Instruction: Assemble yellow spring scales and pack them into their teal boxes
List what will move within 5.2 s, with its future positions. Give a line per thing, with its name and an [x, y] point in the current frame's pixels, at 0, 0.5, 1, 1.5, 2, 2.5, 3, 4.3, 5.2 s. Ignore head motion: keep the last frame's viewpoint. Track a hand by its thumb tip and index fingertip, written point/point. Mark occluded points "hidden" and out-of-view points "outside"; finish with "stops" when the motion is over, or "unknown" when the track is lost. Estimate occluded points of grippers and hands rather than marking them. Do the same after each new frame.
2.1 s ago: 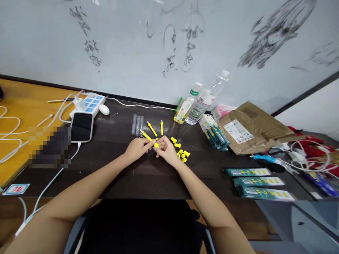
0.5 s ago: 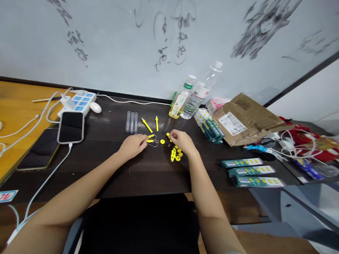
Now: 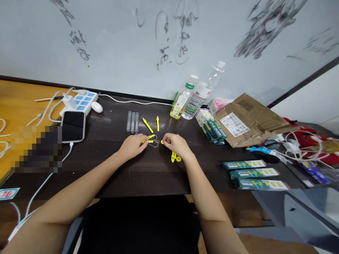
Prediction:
yellow spring scale rod: [148, 141] [139, 131] [133, 127] [140, 133] [145, 137] [139, 141] [148, 137] [146, 139] [145, 144]
small metal wire hook: [154, 145] [154, 145] [134, 149] [140, 152] [150, 142] [146, 142] [151, 138] [150, 140] [148, 144]
left hand: [148, 141]/[147, 144] [140, 131]/[141, 133] [135, 126]/[138, 128] [143, 133]/[144, 135] [148, 137]/[148, 140] [144, 132]/[145, 134] [148, 136]/[147, 141] [145, 141]/[145, 145] [145, 145]/[145, 150]
right hand: [165, 142]/[164, 143] [159, 141]/[158, 142] [137, 152]/[132, 147] [145, 153]/[145, 154] [150, 139]/[156, 138] [148, 142]/[149, 141] [152, 136]/[155, 137] [151, 140]/[154, 143] [150, 145]/[153, 148]

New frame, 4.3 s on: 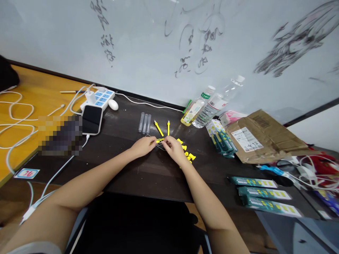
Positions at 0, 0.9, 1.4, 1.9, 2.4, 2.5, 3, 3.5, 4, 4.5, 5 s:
right hand: [163, 143]/[165, 146] [161, 147]/[164, 150] [160, 147]/[163, 150] [159, 146]/[161, 150] [160, 147]/[161, 151] [159, 147]/[160, 151] [161, 145]/[165, 149] [162, 143]/[166, 146] stops

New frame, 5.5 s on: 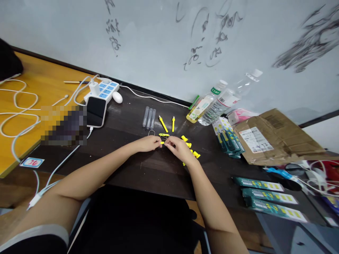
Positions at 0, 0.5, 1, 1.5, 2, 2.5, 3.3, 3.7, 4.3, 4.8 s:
yellow spring scale rod: [161, 143] [160, 142] [160, 143] [161, 142] [163, 138] [162, 137] [164, 143] [161, 139] [163, 143] [164, 127]
small metal wire hook: [164, 143] [163, 143] [163, 143] [164, 143] [166, 139] [169, 139] [173, 143] [168, 140] hidden hidden
left hand: [160, 144]/[161, 148] [158, 143]/[160, 147] [159, 144]/[158, 148] [162, 142]/[161, 147] [163, 139]/[161, 140] [167, 143]/[166, 139] [168, 151]/[167, 144] [162, 143]/[161, 138] [164, 147]/[168, 135] [166, 132]/[166, 128]
right hand: [166, 144]/[166, 146] [165, 144]/[167, 146] [164, 143]/[166, 145] [165, 142]/[167, 144] [166, 140]/[168, 143] [167, 141]/[170, 138] [167, 145]/[166, 137] [169, 140]/[172, 141] [161, 144]/[163, 149] [169, 136]/[166, 141]

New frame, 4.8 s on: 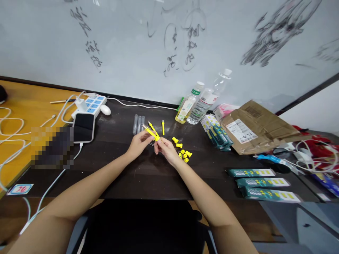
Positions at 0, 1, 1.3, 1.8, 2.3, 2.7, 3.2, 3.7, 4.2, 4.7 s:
yellow spring scale rod: [151, 133] [148, 141] [151, 148] [149, 151] [147, 151] [148, 152] [148, 154] [148, 154] [148, 150] [149, 146]
flat yellow hanger tab: hidden hidden hidden hidden [179, 159] [179, 159] [177, 157] [171, 143] [164, 143] [164, 145]
left hand: [154, 137]/[155, 134] [154, 136]/[153, 129] [158, 142]/[157, 136] [159, 142]/[159, 141] [157, 140]/[157, 141] [158, 142]/[156, 142] [159, 144]/[158, 143] [161, 144]/[158, 144] [158, 143]/[156, 144] [156, 145]/[156, 145]
right hand: [158, 140]/[156, 146] [153, 144]/[151, 146] [162, 136]/[159, 138] [160, 138]/[161, 140] [185, 136]/[183, 137] [186, 160]/[181, 158] [181, 158]/[176, 155] [172, 143]/[172, 144] [163, 144]/[163, 144] [161, 146]/[161, 146]

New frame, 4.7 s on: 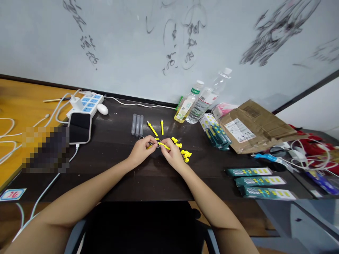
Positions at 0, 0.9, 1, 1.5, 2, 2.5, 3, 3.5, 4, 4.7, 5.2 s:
yellow spring scale rod: [149, 146] [149, 145] [149, 146] [149, 147] [149, 147] [150, 148] hidden hidden hidden hidden [145, 159]
left hand: [156, 146]/[156, 146] [155, 147]/[155, 147] [155, 147]/[155, 147] [155, 148]/[155, 148] [158, 147]/[157, 147] [158, 149]/[158, 148] [156, 153]/[157, 152] [156, 152]/[156, 153] [155, 149]/[154, 150] [153, 150]/[153, 149] [155, 146]/[154, 147]

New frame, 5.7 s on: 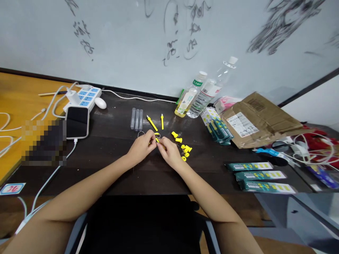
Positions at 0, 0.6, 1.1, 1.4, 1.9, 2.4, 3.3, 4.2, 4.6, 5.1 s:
yellow spring scale rod: hidden hidden hidden hidden hidden [146, 150] [149, 153] [142, 142] [143, 145] [143, 145]
flat yellow hanger tab: [158, 141] [161, 143] [160, 143] [162, 141] [165, 140] [166, 139] [166, 137] [147, 124] stops
left hand: [154, 142]/[153, 142] [155, 140]/[155, 141] [155, 137]/[154, 138] [158, 142]/[156, 136] [157, 139]/[158, 139] [157, 140]/[156, 142] [163, 143]/[158, 143] [147, 127]/[147, 130] [149, 129]/[149, 133] [150, 130]/[150, 133]
right hand: [157, 145]/[157, 146] [159, 145]/[157, 145] [157, 145]/[158, 142] [159, 142]/[160, 140] [161, 141]/[164, 141] [164, 139]/[166, 141] [168, 137]/[168, 136] [178, 129]/[177, 129] [185, 127]/[183, 127] [180, 130]/[179, 130]

